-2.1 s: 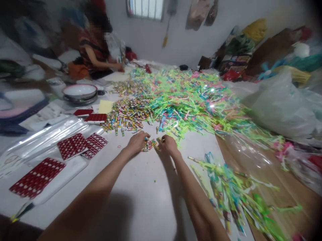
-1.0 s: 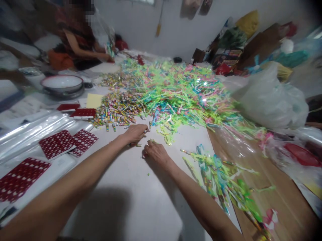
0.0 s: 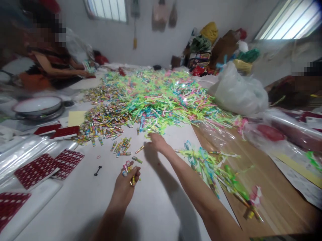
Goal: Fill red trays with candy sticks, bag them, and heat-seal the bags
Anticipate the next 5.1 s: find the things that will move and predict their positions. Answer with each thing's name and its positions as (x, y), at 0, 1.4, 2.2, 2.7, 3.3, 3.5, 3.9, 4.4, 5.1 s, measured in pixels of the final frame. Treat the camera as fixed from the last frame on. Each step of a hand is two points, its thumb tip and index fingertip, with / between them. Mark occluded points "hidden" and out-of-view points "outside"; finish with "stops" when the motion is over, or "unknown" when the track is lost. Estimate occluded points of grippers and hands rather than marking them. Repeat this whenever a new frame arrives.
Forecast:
bunch of colorful candy sticks: (130, 171) (142, 204) (141, 202) (133, 188) (133, 189) (132, 194) (140, 199) (143, 203) (133, 187)
candy stick with green streamer: (149, 136) (163, 192) (153, 183) hidden hidden hidden hidden hidden hidden
candy stick with green streamer: hidden (152, 140) (152, 140) (152, 140) (152, 161) (152, 176) (155, 176) (158, 181) (196, 154)
left hand: (139, 168)/(133, 165) (153, 209)/(149, 198) (152, 208)/(149, 203) (144, 189)/(141, 182) (141, 186)/(140, 182) (140, 190)/(140, 188) (149, 199)/(148, 190) (150, 202)/(151, 196) (144, 186)/(145, 181)
right hand: (149, 147)/(147, 141) (161, 187)/(162, 188) (152, 185)/(155, 187) (171, 143)/(169, 139) (150, 162)/(153, 161) (148, 178)/(150, 179) (154, 179)/(154, 178) (156, 181)/(157, 179) (192, 145)/(192, 141)

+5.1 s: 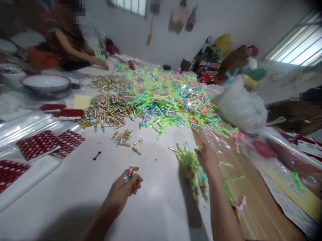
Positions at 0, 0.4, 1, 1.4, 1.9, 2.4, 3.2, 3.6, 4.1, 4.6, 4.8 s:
bunch of colorful candy sticks: (130, 175) (120, 172) (132, 185) (136, 188) (136, 196) (127, 156) (125, 172) (125, 187) (129, 186) (131, 193) (133, 191)
candy stick with green streamer: (160, 135) (155, 135) (149, 170) (152, 175) (156, 178) hidden hidden hidden hidden hidden hidden
candy stick with green streamer: hidden hidden (160, 143) (160, 143) (160, 143) (160, 143) (146, 165) (142, 173) (144, 171) (148, 176) (149, 176)
left hand: (141, 175)/(141, 171) (131, 167)/(129, 167) (143, 184)/(139, 182) (147, 191)/(144, 184) (147, 195)/(145, 199) (133, 154)/(134, 152) (128, 162)/(128, 159) (134, 183)/(133, 173) (141, 189)/(137, 182) (141, 191)/(140, 190) (143, 193)/(143, 192)
right hand: (190, 146)/(191, 143) (158, 139)/(155, 139) (147, 167)/(150, 169) (150, 172)/(153, 174) (148, 180)/(148, 180) (176, 144)/(176, 138) (150, 161)/(152, 164) (141, 169)/(145, 169) (143, 171)/(148, 172) (148, 175)/(150, 174) (148, 176)/(150, 178)

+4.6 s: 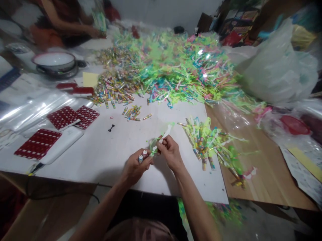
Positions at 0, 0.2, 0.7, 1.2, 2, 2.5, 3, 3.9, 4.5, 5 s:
bunch of colorful candy sticks: (143, 157) (145, 156) (144, 113) (140, 137) (130, 146) (122, 129) (144, 142) (146, 156) (148, 152) (140, 146)
candy stick with green streamer: hidden hidden hidden (165, 112) (152, 119) (146, 124) (158, 134) (159, 146) (184, 145) hidden
candy stick with blue streamer: hidden hidden hidden (162, 121) (158, 123) (158, 124) (158, 126) (158, 126) (158, 126) (156, 131)
left hand: (152, 156)/(151, 155) (154, 158)/(153, 158) (148, 116)/(151, 116) (144, 131)/(145, 133) (137, 142)/(140, 144) (133, 128)/(130, 125) (151, 141)/(150, 140) (159, 158)/(154, 152) (155, 149)/(156, 150) (146, 143)/(146, 143)
right hand: (157, 142)/(159, 142) (157, 144)/(160, 146) (183, 107)/(183, 104) (167, 127)/(166, 118) (160, 123)/(159, 122) (154, 126)/(151, 127) (156, 134)/(156, 138) (162, 146)/(162, 146) (190, 139)/(190, 142) (162, 136)/(161, 133)

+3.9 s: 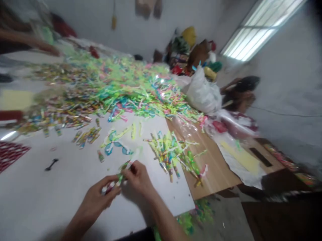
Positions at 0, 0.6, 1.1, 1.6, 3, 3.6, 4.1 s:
bunch of colorful candy sticks: (109, 187) (111, 181) (99, 177) (104, 185) (96, 183) (98, 152) (95, 186)
candy stick with green streamer: (124, 171) (150, 162) hidden hidden hidden hidden hidden
candy stick with blue streamer: (122, 149) (122, 149) (121, 153) (119, 158) (168, 143) hidden hidden
candy stick with green streamer: (122, 133) (122, 133) (122, 133) (122, 133) (122, 133) (117, 153) (109, 175)
left hand: (124, 184)/(120, 178) (119, 176)/(121, 176) (107, 172)/(109, 170) (114, 182)/(111, 181) (109, 178)/(108, 171) (101, 157)/(108, 156) (100, 179)/(102, 174)
right hand: (125, 170)/(125, 170) (154, 154)/(156, 157) (129, 156)/(128, 153) (113, 164)/(117, 163) (162, 143)/(164, 142) (134, 149)/(132, 149) (120, 166)/(125, 169)

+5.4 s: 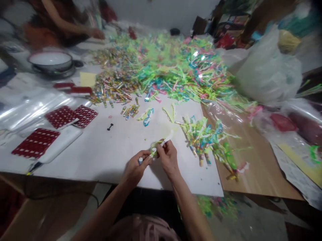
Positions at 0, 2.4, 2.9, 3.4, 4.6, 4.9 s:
bunch of colorful candy sticks: hidden hidden (124, 155) (135, 158) (132, 148) (128, 142)
candy stick with blue streamer: (148, 117) hidden hidden (149, 140) hidden hidden
candy stick with green streamer: (143, 115) (143, 115) (143, 115) (143, 115) (140, 109) (143, 119)

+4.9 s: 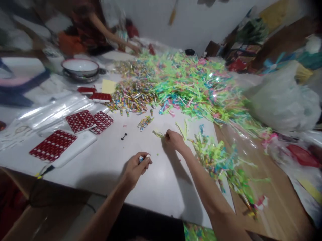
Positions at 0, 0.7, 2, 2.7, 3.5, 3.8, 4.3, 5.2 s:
bunch of colorful candy sticks: (143, 159) (151, 176) (142, 125) (150, 132) (143, 153) (124, 156) (108, 155) (121, 140)
candy stick with green streamer: (160, 135) (169, 158) hidden hidden hidden hidden hidden hidden
small handful of candy sticks: (145, 123) (145, 123) (145, 123) (156, 138) (153, 152) (148, 153) (130, 145) hidden
left hand: (150, 158)/(148, 158) (162, 174)/(158, 170) (139, 127)/(143, 126) (154, 127)/(152, 132) (154, 152)/(151, 150) (137, 152)/(136, 153) (116, 151)/(117, 150) (128, 141)/(125, 137)
right hand: (167, 137)/(165, 135) (166, 161)/(166, 161) (156, 113)/(156, 112) (157, 143)/(159, 143) (151, 157)/(153, 158) (145, 157)/(145, 150) (133, 137)/(133, 136) (131, 143)/(125, 131)

